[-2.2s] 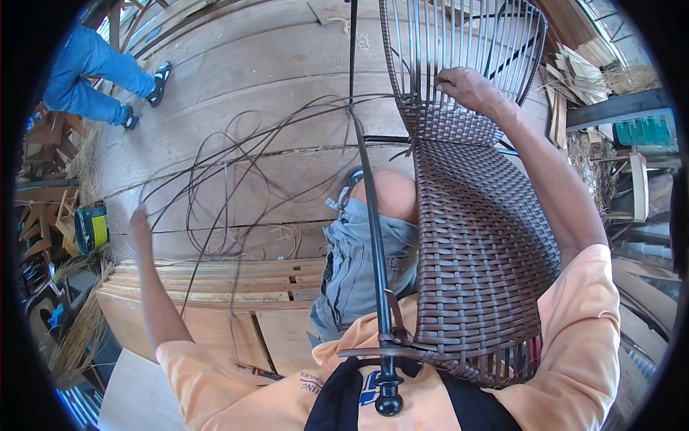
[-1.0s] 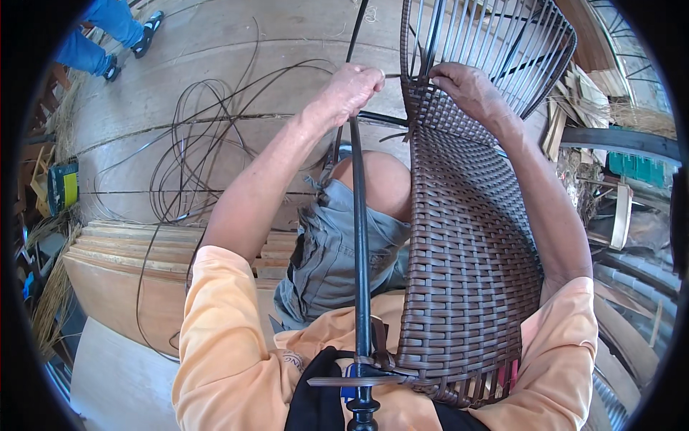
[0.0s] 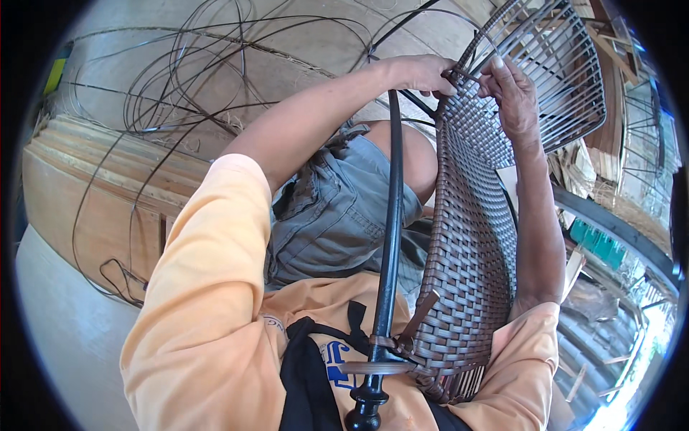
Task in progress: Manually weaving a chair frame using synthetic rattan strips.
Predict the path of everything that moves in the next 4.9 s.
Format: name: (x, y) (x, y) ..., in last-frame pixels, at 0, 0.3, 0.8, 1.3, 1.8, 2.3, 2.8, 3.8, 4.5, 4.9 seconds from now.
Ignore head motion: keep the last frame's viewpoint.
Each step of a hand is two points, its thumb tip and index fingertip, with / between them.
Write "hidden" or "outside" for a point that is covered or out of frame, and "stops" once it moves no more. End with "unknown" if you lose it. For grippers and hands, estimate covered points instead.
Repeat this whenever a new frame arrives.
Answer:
metal chair frame with brown woven rattan: (476, 178) (480, 178) (470, 186) (454, 194) (456, 193) (476, 185) (483, 181) stops
long brown synthetic rattan strip: (199, 70) (194, 78) (208, 66) (243, 58) (259, 51) (191, 76) (180, 85) (184, 92) (182, 113) (188, 102)
left hand: (455, 88)/(458, 79) (459, 91)/(459, 84) (456, 70)/(457, 74) (450, 69)/(448, 75) (445, 62)/(446, 69) (454, 70)/(456, 71) (453, 58)/(453, 64) (458, 75)/(458, 75) (450, 76)/(459, 74) (463, 69)/(460, 73)
right hand: (497, 59)/(481, 71) (477, 80)/(476, 98) (489, 77)/(484, 98) (493, 65)/(487, 86) (503, 61)/(495, 83) (456, 2)/(463, 27) outside/(430, 20) (415, 3)/(426, 23) (481, 70)/(483, 95) (500, 73)/(500, 95)

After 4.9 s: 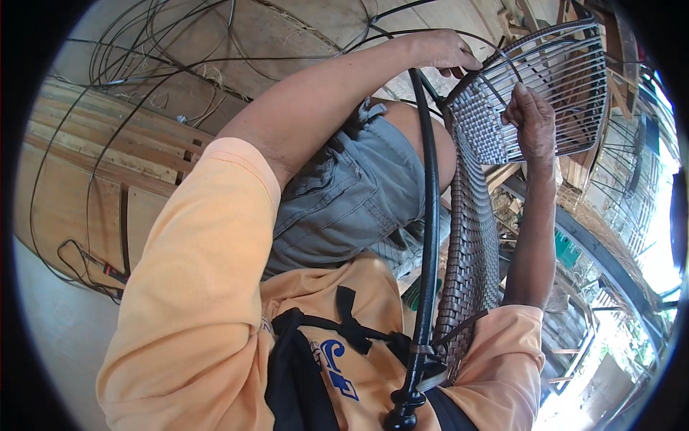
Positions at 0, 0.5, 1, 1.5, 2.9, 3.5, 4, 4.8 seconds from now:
metal chair frame with brown woven rattan: (474, 178) (470, 182) (463, 184) (454, 184) (449, 188) (468, 189) (468, 185) (460, 189)
long brown synthetic rattan strip: (167, 48) (179, 28) (201, 8) outside outside outside (202, 14) (182, 28)
left hand: (480, 68)/(473, 68) (481, 74)/(467, 62) (477, 70)/(460, 64) (471, 69)/(455, 64) (468, 70)/(455, 54) outside unknown
right hand: (520, 85)/(513, 104) (543, 49)/(540, 46) (539, 29)/(529, 24) (516, 71)/(511, 65) (532, 42)/(532, 46) (501, 62)/(510, 53) (485, 73)/(474, 77) (470, 99)/(463, 108)

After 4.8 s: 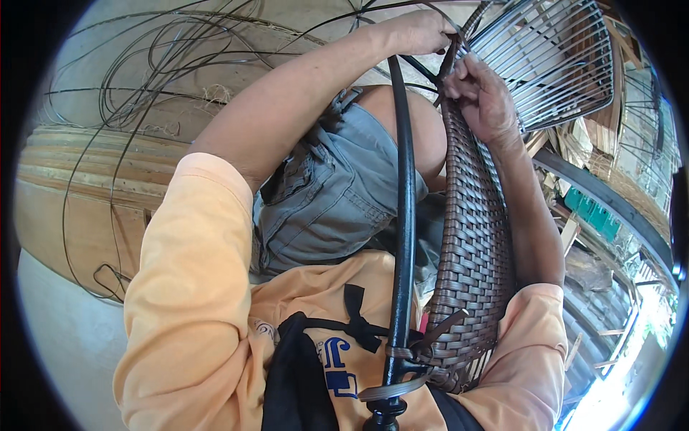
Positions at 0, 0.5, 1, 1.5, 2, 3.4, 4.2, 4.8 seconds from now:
metal chair frame with brown woven rattan: (474, 167) (473, 170) (465, 169) (448, 173) (425, 161) (435, 156) stops
long brown synthetic rattan strip: (167, 65) (179, 55) (188, 55) (251, 28) (256, 10) (223, 29) (221, 26) (212, 27)
left hand: (449, 43)/(455, 43) (461, 32)/(458, 35) (464, 32)/(456, 36) (450, 28)/(443, 32) (452, 9)/(437, 24) (439, 25)/(434, 31) (454, 18)/(441, 25) (445, 31)/(426, 34)
right hand: (461, 68)/(456, 80) (502, 69)/(500, 90) (510, 59)/(506, 80) (515, 60)/(506, 72) (482, 43)/(474, 55) (501, 63)/(507, 52) (494, 64)/(483, 59) (489, 13)/(487, 6)

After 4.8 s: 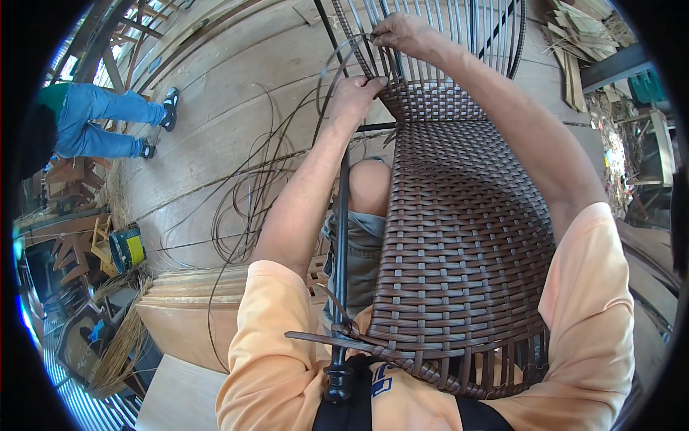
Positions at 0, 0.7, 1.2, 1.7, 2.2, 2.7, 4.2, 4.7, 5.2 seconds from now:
metal chair frame with brown woven rattan: (452, 172) (454, 177) (452, 193) (454, 208) (451, 196) (434, 178) (445, 172) (446, 175) (440, 186)
long brown synthetic rattan strip: (250, 194) (250, 195) (257, 190) (265, 177) (258, 180) (291, 197) (278, 150) (273, 150) (269, 166)
left hand: (379, 82)/(373, 95) (381, 82)/(380, 83) (376, 80)/(378, 84) (373, 82)/(390, 85) (367, 79)/(376, 79) (366, 68)/(370, 64) (387, 98)/(399, 76) (392, 105)/(399, 79) (402, 105)/(394, 79)
right hand: (376, 42)/(373, 37) (402, 56)/(409, 48) (414, 80)/(411, 76) (416, 83)/(404, 74) (412, 84)/(399, 77) (410, 83)/(390, 79) (439, 44)/(437, 52) (422, 46)/(421, 49) (383, 16)/(389, 12)

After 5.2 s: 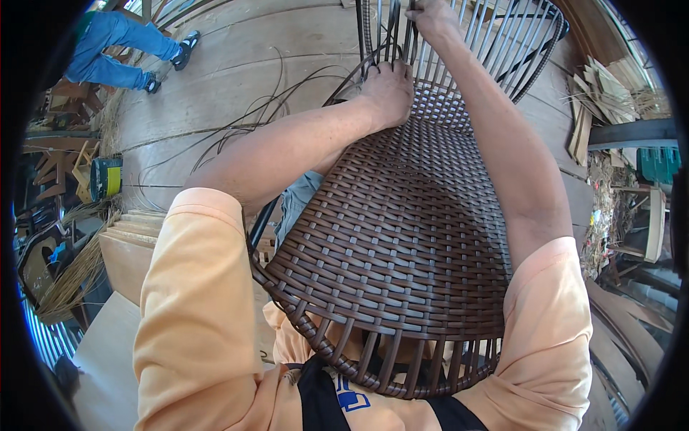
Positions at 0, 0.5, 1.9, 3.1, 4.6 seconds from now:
long brown synthetic rattan strip: (256, 121) (258, 119) (251, 127) (247, 146) (261, 141)
left hand: (399, 97)/(399, 71) (401, 95)/(400, 74) (424, 97)/(426, 76) (442, 100)/(441, 82) (469, 110)/(471, 92)
right hand: (408, 12)/(415, 11) (426, 21)/(432, 20) (443, 19)/(445, 15) (474, 21)/(479, 17) (505, 56)/(512, 48)

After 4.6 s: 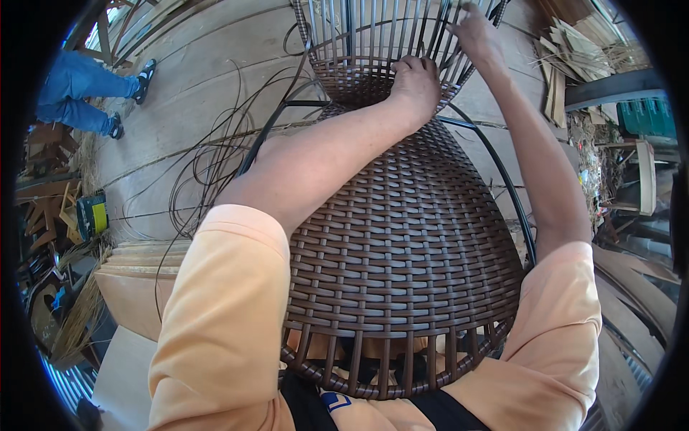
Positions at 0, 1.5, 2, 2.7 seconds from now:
metal chair frame with brown woven rattan: (393, 178) (388, 178) (373, 167) (351, 153)
long brown synthetic rattan strip: (221, 156) (232, 142) (203, 172) (198, 171)
left hand: (426, 87)/(425, 69) (433, 94)/(440, 73) (432, 97)/(441, 80) (505, 110)/(503, 119)
right hand: (458, 25)/(464, 16) (513, 74)/(501, 82) (586, 136)/(572, 141) (567, 181)/(549, 180)

